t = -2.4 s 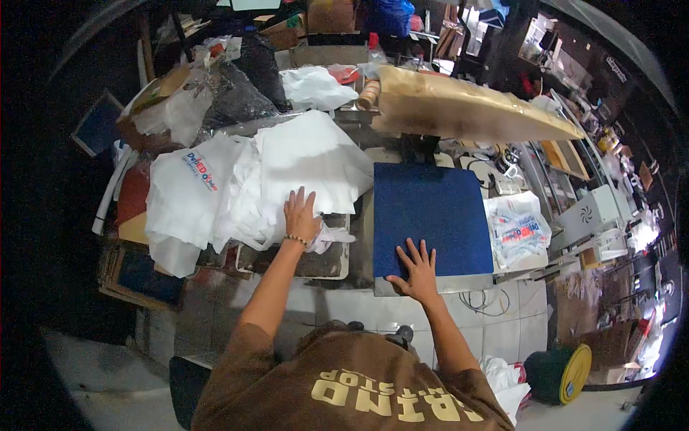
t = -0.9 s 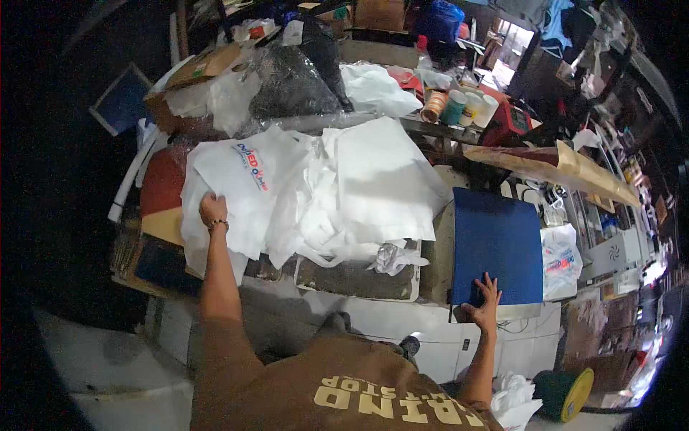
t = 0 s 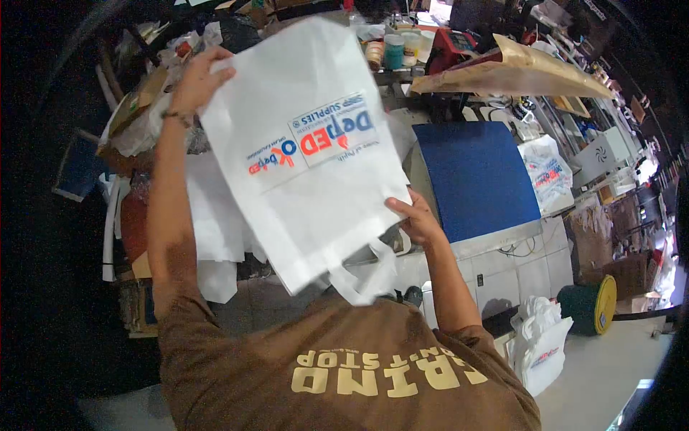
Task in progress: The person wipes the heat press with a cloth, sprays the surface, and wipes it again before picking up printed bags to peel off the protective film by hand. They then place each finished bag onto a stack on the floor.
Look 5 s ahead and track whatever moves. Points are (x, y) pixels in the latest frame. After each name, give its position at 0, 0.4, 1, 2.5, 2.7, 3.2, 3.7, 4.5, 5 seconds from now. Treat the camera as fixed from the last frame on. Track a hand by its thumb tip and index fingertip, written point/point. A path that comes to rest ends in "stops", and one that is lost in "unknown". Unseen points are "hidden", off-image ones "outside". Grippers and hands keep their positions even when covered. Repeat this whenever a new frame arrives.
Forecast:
white printed tote bag: (305, 156) (324, 185) (327, 191) (341, 210) (339, 209) (340, 212) (341, 210) (338, 208) (341, 201)
translucent film sheet: hidden hidden (334, 185) (340, 185) (339, 186) (349, 192) (349, 195) (330, 214) (277, 298)
left hand: (231, 68)/(228, 55) (353, 202)/(351, 184) (365, 206)/(364, 196) (325, 155)/(322, 156) (328, 157)/(325, 157) (339, 184)/(337, 169) (340, 186)/(338, 185) (312, 214)/(313, 213) (291, 267)/(292, 265)
right hand: (390, 198)/(385, 185) (367, 223)/(366, 214) (371, 228)/(371, 207) (382, 237)/(380, 214) (382, 235)/(381, 212) (383, 234)/(383, 212) (384, 236)/(382, 215) (384, 230)/(383, 210) (384, 216)/(391, 202)

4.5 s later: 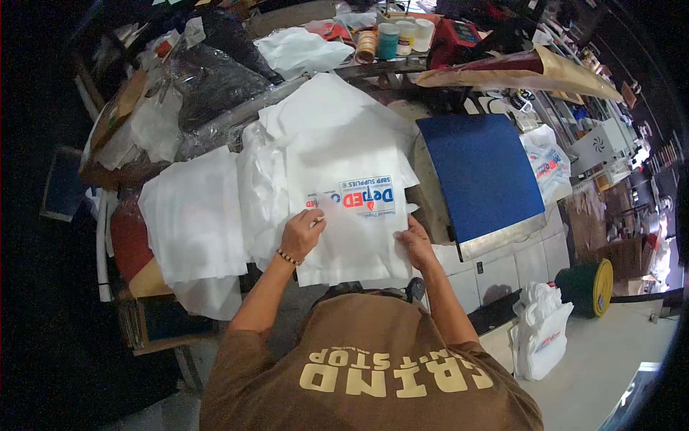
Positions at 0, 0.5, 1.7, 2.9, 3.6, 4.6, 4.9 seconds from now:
white printed tote bag: (347, 213) (349, 206) (577, 350) (545, 340) stops
white printed tote bag: (197, 215) (197, 215) (197, 215) (197, 215) (201, 219) (329, 201) (325, 210)
translucent film sheet: (339, 221) (293, 315) (467, 313) hidden hidden hidden hidden
left hand: (320, 221)/(321, 220) (304, 281)/(304, 279) (464, 308)/(465, 305) (425, 279)/(420, 273) (176, 258)/(160, 275) (310, 210)/(299, 193) (372, 220)/(367, 205)
right hand: (396, 234)/(393, 212) (396, 220)/(401, 204) (562, 349)/(563, 357) (486, 316)/(480, 319) (397, 301)/(395, 290) (377, 230)/(377, 210) (373, 243)/(371, 215)

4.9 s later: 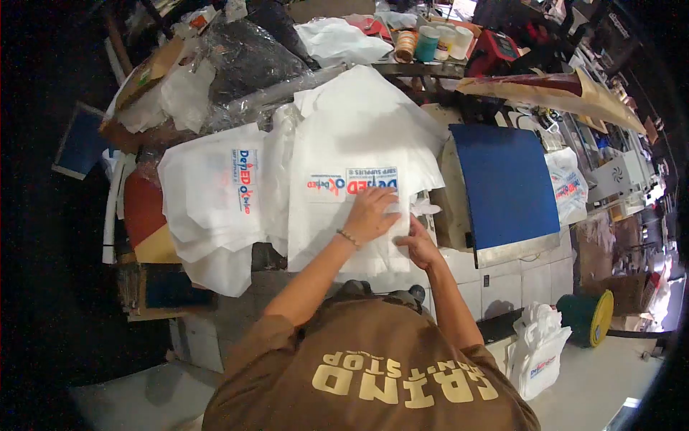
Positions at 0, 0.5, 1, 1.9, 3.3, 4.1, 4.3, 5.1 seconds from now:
white printed tote bag: (350, 199) (359, 206) (365, 212) (365, 214) (383, 186) stops
translucent film sheet: hidden (358, 193) (364, 190) (360, 198) (387, 173) (385, 182) stops
left hand: (398, 214)/(396, 198) (391, 198)/(390, 195) (364, 166)/(361, 168) (326, 197)/(317, 184) (356, 153)/(353, 149) (380, 208)/(384, 204) (383, 210)/(388, 207) (372, 185)/(377, 178)
right hand: (395, 237)/(396, 210) (399, 237)/(399, 212) (403, 242)/(403, 214) (407, 243)/(408, 217) (420, 225)/(421, 200) (414, 228)/(419, 202) stops

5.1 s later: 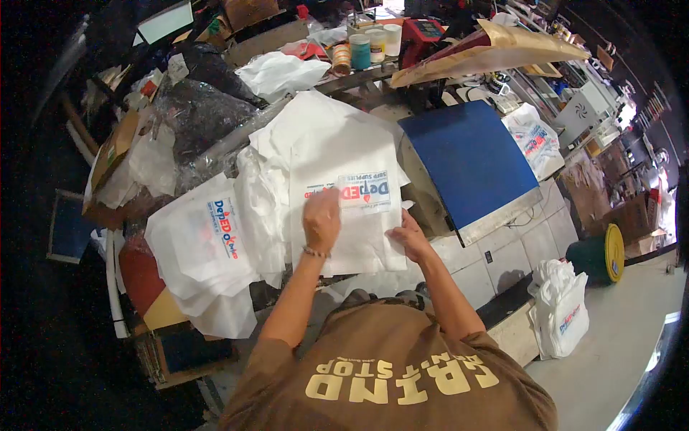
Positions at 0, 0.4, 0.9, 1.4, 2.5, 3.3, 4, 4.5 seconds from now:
white printed tote bag: (347, 203) (348, 200) (348, 198) (457, 193) (577, 319) (567, 316) stops
white printed tote bag: (198, 235) (198, 235) (198, 235) (198, 235) (198, 235) (198, 235) (198, 235) (215, 226)
translucent film sheet: (348, 194) (355, 205) (350, 228) (376, 306) (513, 298) hidden hidden hidden
left hand: (334, 199)/(336, 192) (364, 227)/(371, 222) (373, 255)/(381, 253) (376, 253)/(374, 247) (519, 276)/(516, 266) (478, 264)/(474, 256) (266, 240)/(256, 239) (211, 209)/(210, 205)
right hand: (390, 231)/(387, 207) (391, 229)/(386, 204) (392, 229)/(388, 205) (493, 245)/(500, 218) (564, 324)/(565, 332) (541, 317)/(542, 328) (440, 288)/(434, 283) (398, 276)/(389, 268)

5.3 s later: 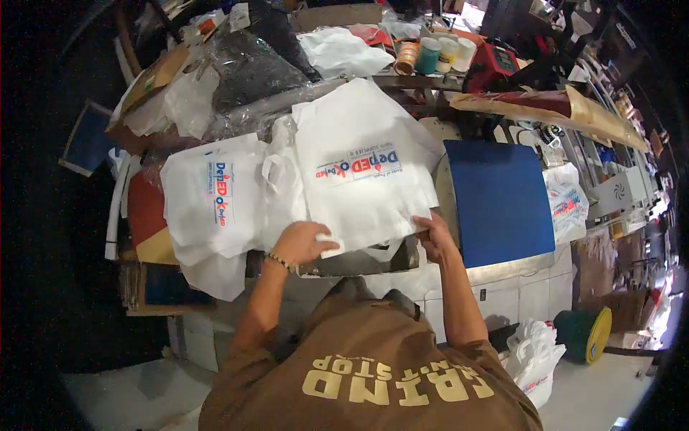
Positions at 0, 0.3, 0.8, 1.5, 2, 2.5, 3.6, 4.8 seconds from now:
white printed tote bag: (364, 172) (355, 186) (353, 191) (355, 191) stops
translucent film sheet: hidden hidden hidden hidden hidden (357, 184) (355, 172) (292, 115)
left hand: (330, 237)/(328, 225) (319, 173)/(309, 157) (326, 184)/(326, 184) (372, 203)/(373, 191) (389, 205)/(386, 199) (386, 192)/(382, 192) (353, 140)/(351, 141) (269, 98)/(271, 100)
right hand: (414, 214)/(412, 205) (401, 239)/(401, 229) (395, 232)/(396, 225) (398, 220)/(397, 213) (390, 232)/(395, 209) (392, 226)/(402, 209) (392, 231)/(401, 213) (398, 229)/(407, 211)

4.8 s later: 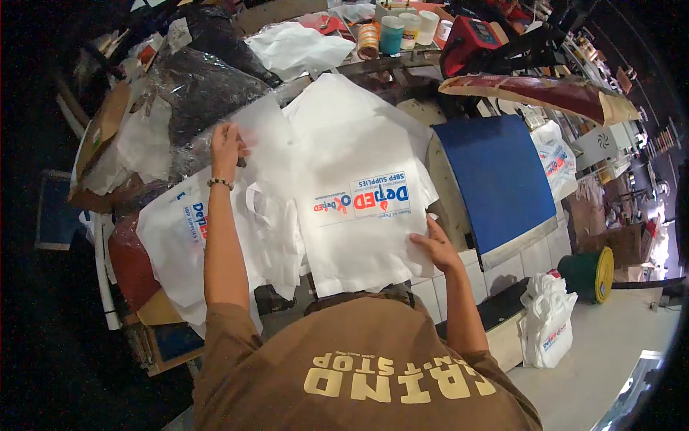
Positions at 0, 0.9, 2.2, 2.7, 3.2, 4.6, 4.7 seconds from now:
white printed tote bag: (358, 210) (355, 204) (531, 318) (548, 324) (554, 330) stops
translucent film sheet: (264, 135) (238, 134) hidden hidden hidden (243, 109) (257, 124)
left hand: (234, 122)/(236, 124) (208, 114)/(205, 111) (238, 155)/(236, 147) (323, 197)/(322, 187) (358, 229)/(354, 226) (249, 117)/(249, 106) (265, 130)/(265, 114)
right hand: (410, 235)/(412, 211) (414, 236)/(416, 215) (514, 328)/(520, 326) (484, 327)/(482, 327) (458, 319)/(452, 319) (428, 292)/(428, 285) (423, 284)/(420, 273)

